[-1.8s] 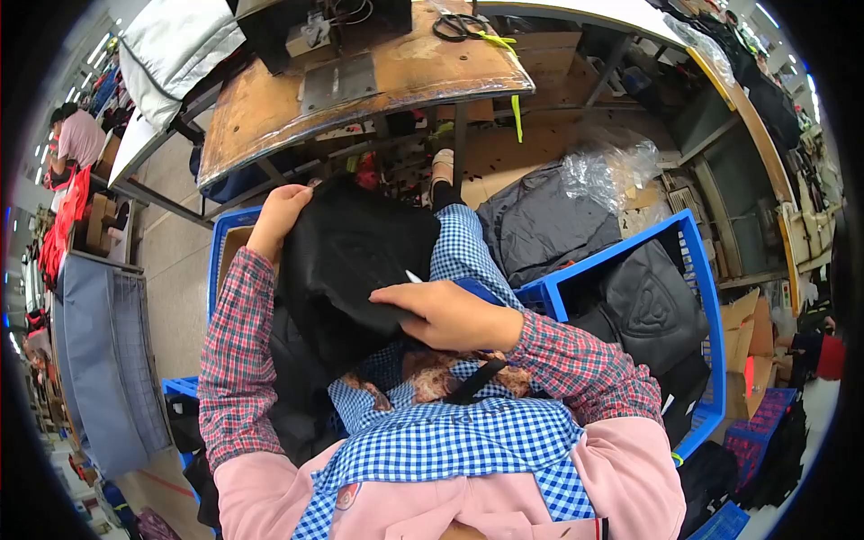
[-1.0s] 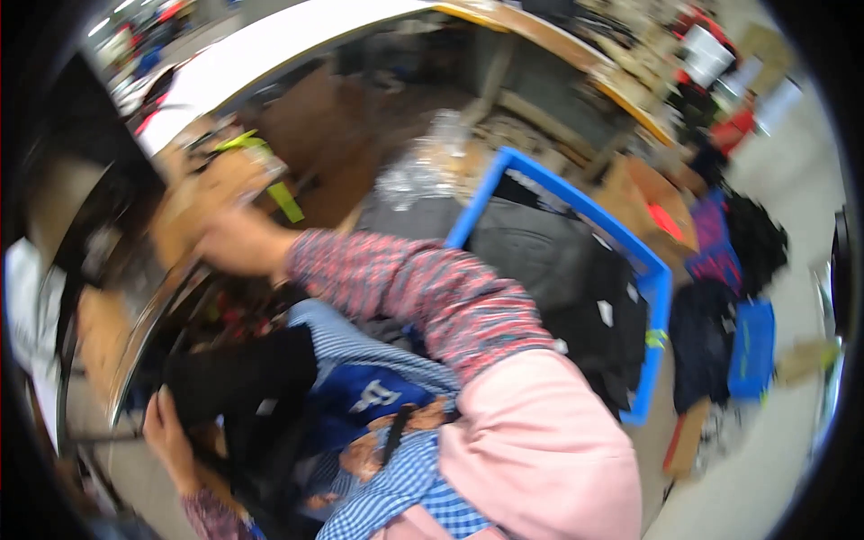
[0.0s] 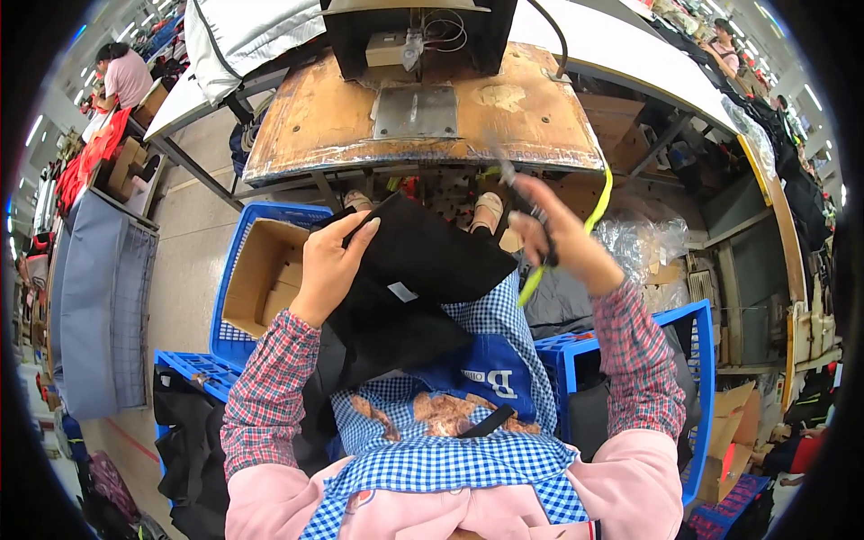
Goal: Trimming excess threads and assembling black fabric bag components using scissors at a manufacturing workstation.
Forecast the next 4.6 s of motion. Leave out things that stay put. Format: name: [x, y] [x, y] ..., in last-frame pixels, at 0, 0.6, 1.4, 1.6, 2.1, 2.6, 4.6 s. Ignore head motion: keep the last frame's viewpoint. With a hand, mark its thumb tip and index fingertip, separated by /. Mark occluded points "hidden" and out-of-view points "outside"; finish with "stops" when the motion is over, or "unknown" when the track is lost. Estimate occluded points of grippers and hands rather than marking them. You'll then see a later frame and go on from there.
black-handled scissors with yellow-green ribbon: [522, 200] [466, 269] [476, 278] [479, 277] [469, 278] [468, 294] [415, 146]
large black fabric bag panel with white label: [405, 286] [399, 303] [401, 307] [402, 307] [400, 308] [400, 316] [371, 176]
left hand: [376, 226]/[370, 215] [383, 240]/[380, 232] [387, 244]/[386, 238] [385, 246]/[386, 240] [385, 248]/[385, 240] [399, 254]/[394, 246] [374, 85]/[372, 88]
right hand: [510, 222]/[507, 186] [453, 309]/[467, 254] [465, 318]/[474, 257] [472, 318]/[477, 255] [460, 320]/[465, 260] [455, 333]/[467, 283] [418, 182]/[424, 137]

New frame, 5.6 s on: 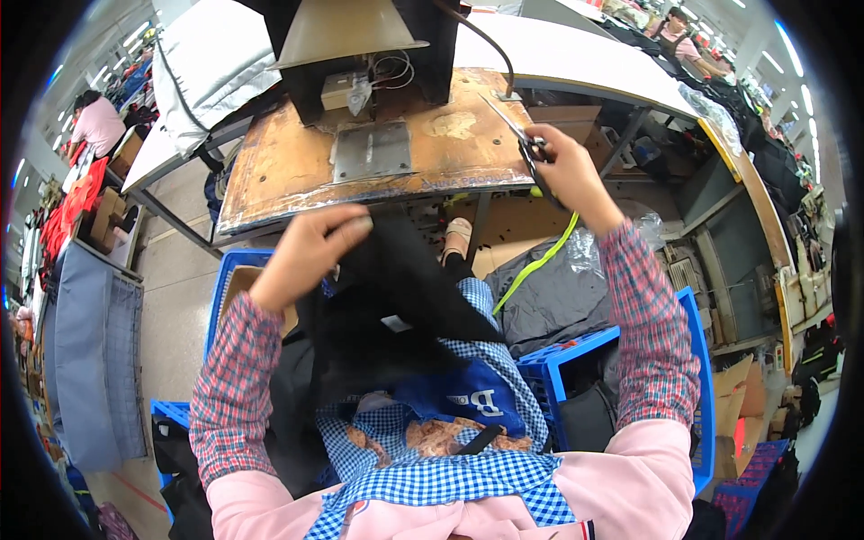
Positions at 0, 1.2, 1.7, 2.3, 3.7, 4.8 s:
black-handled scissors with yellow-green ribbon: [525, 143] [494, 112] stops
large black fabric bag panel with white label: [385, 310] [475, 456] [552, 441] [514, 422] [362, 331] [361, 240]
black fabric side panel: hidden [584, 384] [712, 355] [628, 387] [651, 238] [492, 170]
left hand: [367, 228]/[363, 217] outside [470, 462]/[484, 401] [511, 405]/[511, 396] [326, 246]/[323, 214] [326, 159]/[328, 136]
right hand: [521, 163]/[528, 140] [560, 359]/[540, 330] [725, 297]/[718, 269] [577, 350]/[574, 288] [433, 195]/[458, 200] [402, 113]/[423, 118]

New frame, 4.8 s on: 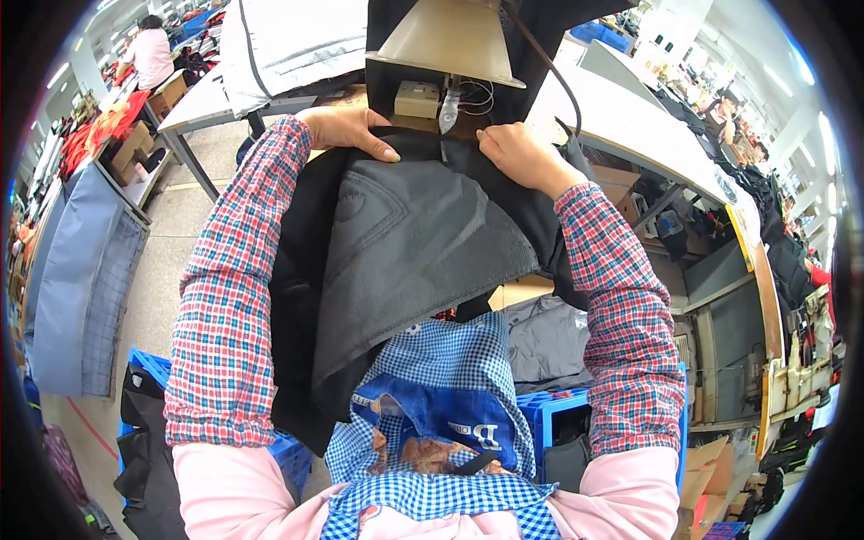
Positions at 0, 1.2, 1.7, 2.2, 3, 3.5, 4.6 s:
large black fabric bag panel with white label: [405, 250] [373, 235] [347, 255] [311, 327] [410, 459] [430, 422] [437, 421]
black fabric side panel: [547, 216] [524, 203] [515, 208] [530, 336] hidden hidden hidden
left hand: [392, 161]/[394, 138] [356, 139]/[362, 126] [314, 158]/[323, 144] [273, 264]/[279, 229] [389, 409]/[410, 387] [444, 326]/[454, 318] [446, 381]/[435, 347]
right hand: [479, 139]/[494, 149] [496, 124]/[508, 130] [492, 127]/[509, 139] [518, 281]/[527, 307] [420, 433]/[432, 392] [485, 387]/[466, 388] [501, 367]/[522, 337]

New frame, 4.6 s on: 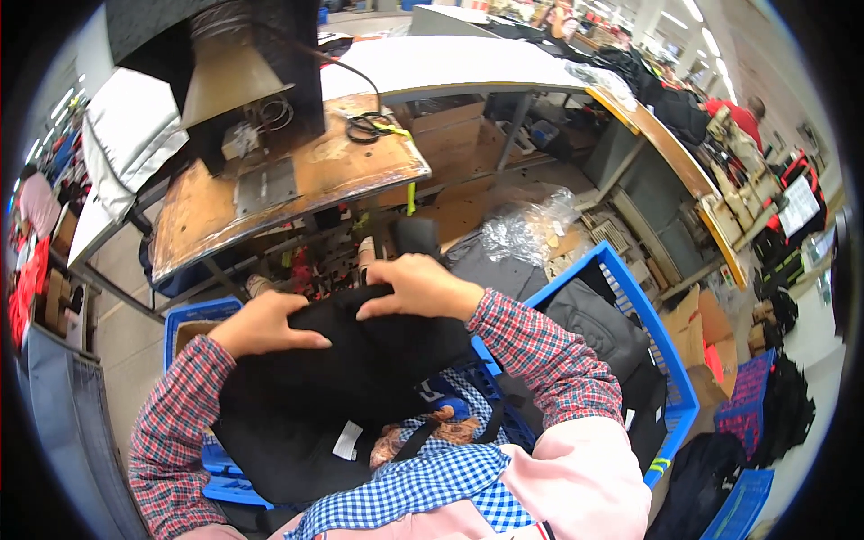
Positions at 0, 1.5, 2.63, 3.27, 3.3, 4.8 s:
large black fabric bag panel with white label: [337, 385] [257, 261] [262, 256] [252, 276] [249, 280] [411, 349]
black mesh fabric side panel: [421, 250] [395, 230] [389, 228] [490, 204] [500, 206] hidden
left hand: [323, 345]/[310, 324] [226, 191]/[235, 177] [222, 183]/[230, 169] [229, 196]/[232, 172] [230, 198]/[231, 173] [322, 369]/[312, 351]
right hand: [364, 314]/[378, 282] [278, 148]/[289, 147] [282, 139]/[296, 137] [508, 107]/[518, 125] [533, 112]/[542, 130] [467, 248]/[472, 218]

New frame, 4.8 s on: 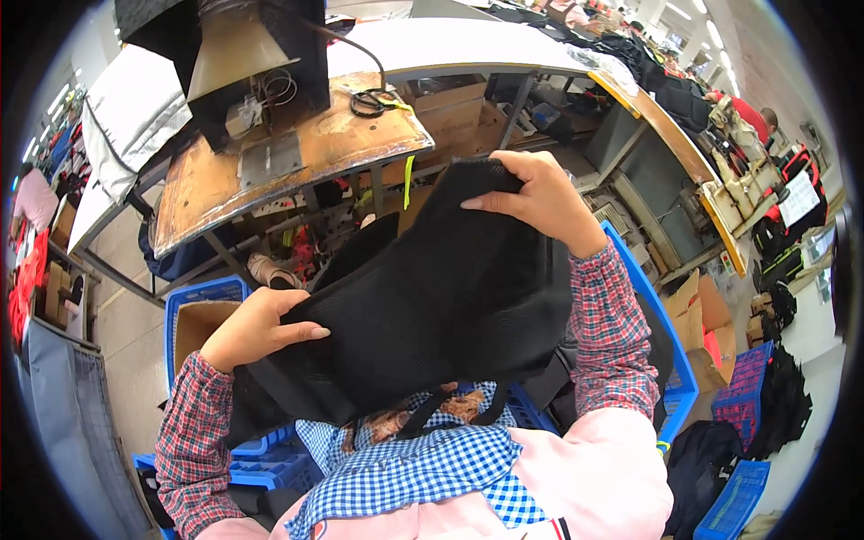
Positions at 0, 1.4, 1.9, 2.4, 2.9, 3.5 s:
large black fabric bag panel with white label: [419, 310] [290, 316] [271, 225] [267, 210] [257, 201] [256, 205]
left hand: [327, 334]/[316, 318] [249, 237]/[250, 242] [225, 168]/[228, 174] [229, 155]/[232, 159] [227, 144]/[231, 151] [227, 139]/[231, 144]
right hand: [476, 209]/[480, 180] [305, 267]/[319, 237] [285, 163]/[288, 164] [279, 136]/[284, 135] [280, 127]/[286, 125] [283, 122]/[287, 123]

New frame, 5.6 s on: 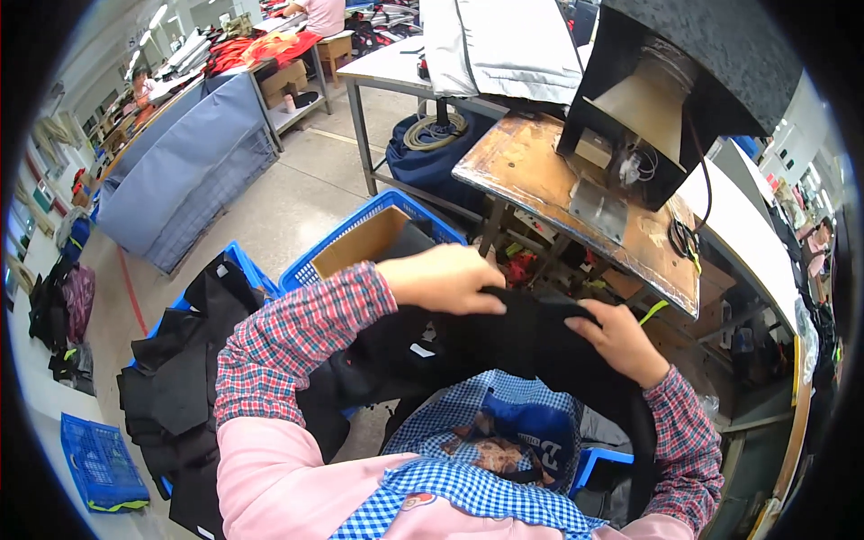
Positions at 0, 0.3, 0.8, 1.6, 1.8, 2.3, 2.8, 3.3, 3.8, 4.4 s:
large black fabric bag panel with white label: [432, 344] [481, 282] [533, 227] [543, 201] [543, 202] [504, 198] [333, 257] [407, 357] [422, 320] [429, 421]
black fabric side panel: [594, 364] [624, 319] [652, 273] [653, 248] [653, 247] [677, 260] [752, 495] [590, 524] [615, 509] hidden
left hand: [500, 311]/[496, 292] [556, 205]/[530, 211] [593, 167]/[572, 165] [593, 148]/[574, 146] [597, 146]/[577, 144] [548, 118]/[528, 118] [367, 165]/[368, 155] [462, 347]/[469, 333] [430, 286]/[430, 278] [436, 383]/[436, 372]
right hand: [574, 322]/[576, 317] [614, 264]/[617, 281] [643, 223]/[653, 239] [641, 195]/[653, 213] [643, 191]/[654, 213] [686, 208]/[682, 208] [779, 470]/[786, 466] [587, 519]/[613, 518] [640, 462]/[657, 457] [476, 400]/[470, 355]

